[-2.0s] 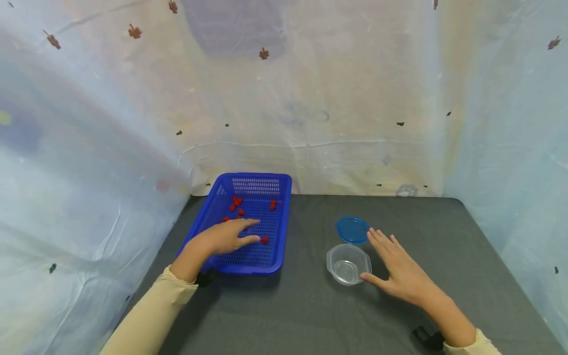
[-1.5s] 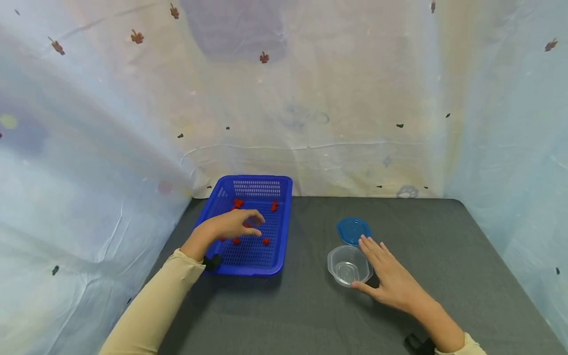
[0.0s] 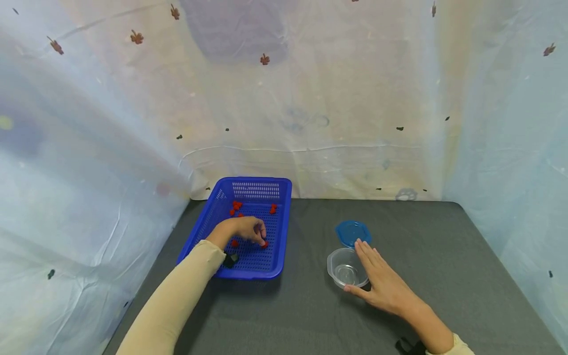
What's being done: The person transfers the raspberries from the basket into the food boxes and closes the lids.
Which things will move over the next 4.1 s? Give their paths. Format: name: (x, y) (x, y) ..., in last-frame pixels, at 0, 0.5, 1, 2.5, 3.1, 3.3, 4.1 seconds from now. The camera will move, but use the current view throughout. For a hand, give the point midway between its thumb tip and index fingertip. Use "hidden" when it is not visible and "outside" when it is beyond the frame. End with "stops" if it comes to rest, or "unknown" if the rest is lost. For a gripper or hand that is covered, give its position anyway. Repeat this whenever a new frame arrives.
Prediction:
red raspberry: (264, 244) (265, 244) (265, 244) (268, 232) (282, 226) (290, 229) (321, 245)
left hand: (259, 242) (261, 244) (261, 245) (263, 234) (278, 229) (287, 232) (318, 249)

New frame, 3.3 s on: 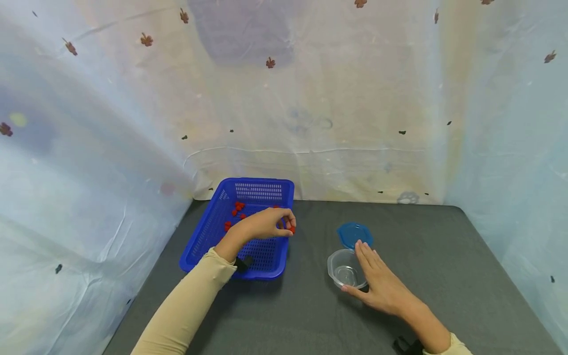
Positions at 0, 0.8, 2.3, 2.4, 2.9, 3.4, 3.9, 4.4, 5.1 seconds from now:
red raspberry: (293, 230) (323, 245) (336, 271) stops
left hand: (289, 232) (320, 249) (328, 258) (326, 255) (302, 237) (270, 223) (257, 217) (250, 218) (243, 226)

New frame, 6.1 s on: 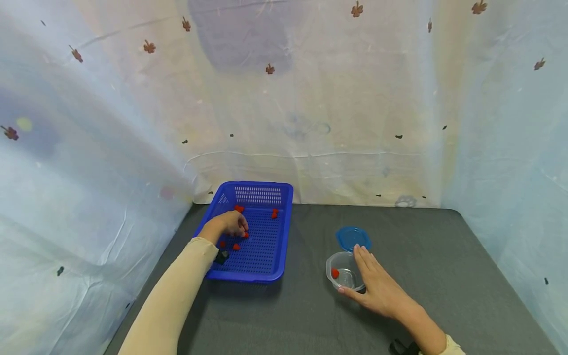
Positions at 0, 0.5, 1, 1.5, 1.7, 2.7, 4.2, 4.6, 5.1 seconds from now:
red raspberry: (246, 234) (246, 235) (246, 236) (249, 235) (252, 232) (282, 229) (335, 264) (337, 279) (337, 279)
left hand: (240, 234) (240, 236) (240, 237) (242, 235) (246, 233) (278, 231) (332, 267) (336, 271) (319, 256)

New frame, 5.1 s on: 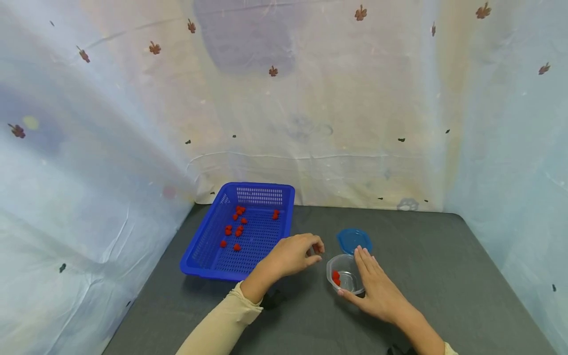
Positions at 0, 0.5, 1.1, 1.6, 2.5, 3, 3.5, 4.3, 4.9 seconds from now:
left hand: (319, 258) (290, 243) (272, 241) (252, 238) (233, 231) (237, 229) (236, 238) (232, 247) (232, 249)

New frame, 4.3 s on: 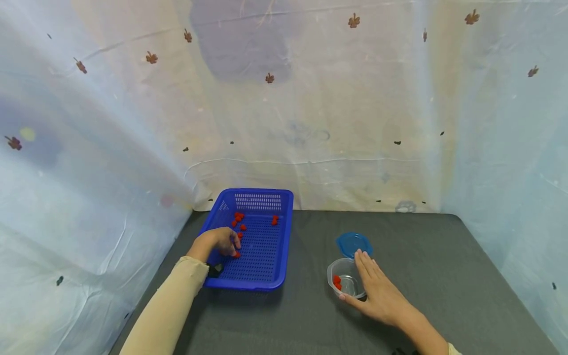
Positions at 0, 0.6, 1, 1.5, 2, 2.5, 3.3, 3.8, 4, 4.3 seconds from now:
red raspberry: (236, 254) (237, 254) (239, 252) (247, 243) (260, 235) (271, 235) (300, 247) (320, 260) (328, 265) (335, 272)
left hand: (232, 254) (231, 255) (233, 254) (242, 244) (254, 236) (265, 237) (296, 250) (317, 263) (325, 268) (332, 274)

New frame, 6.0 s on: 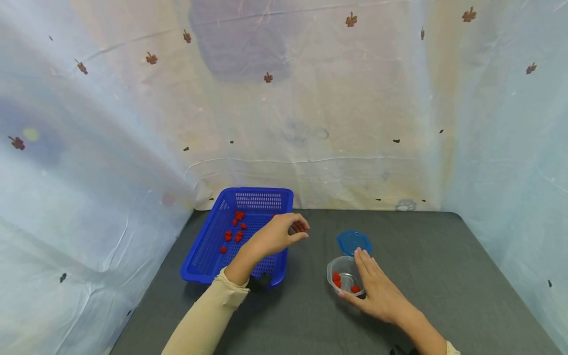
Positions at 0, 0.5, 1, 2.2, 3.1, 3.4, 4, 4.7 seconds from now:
left hand: (305, 235) (284, 215) (277, 210) (270, 222) (269, 225) (267, 226) (267, 225) (268, 219)

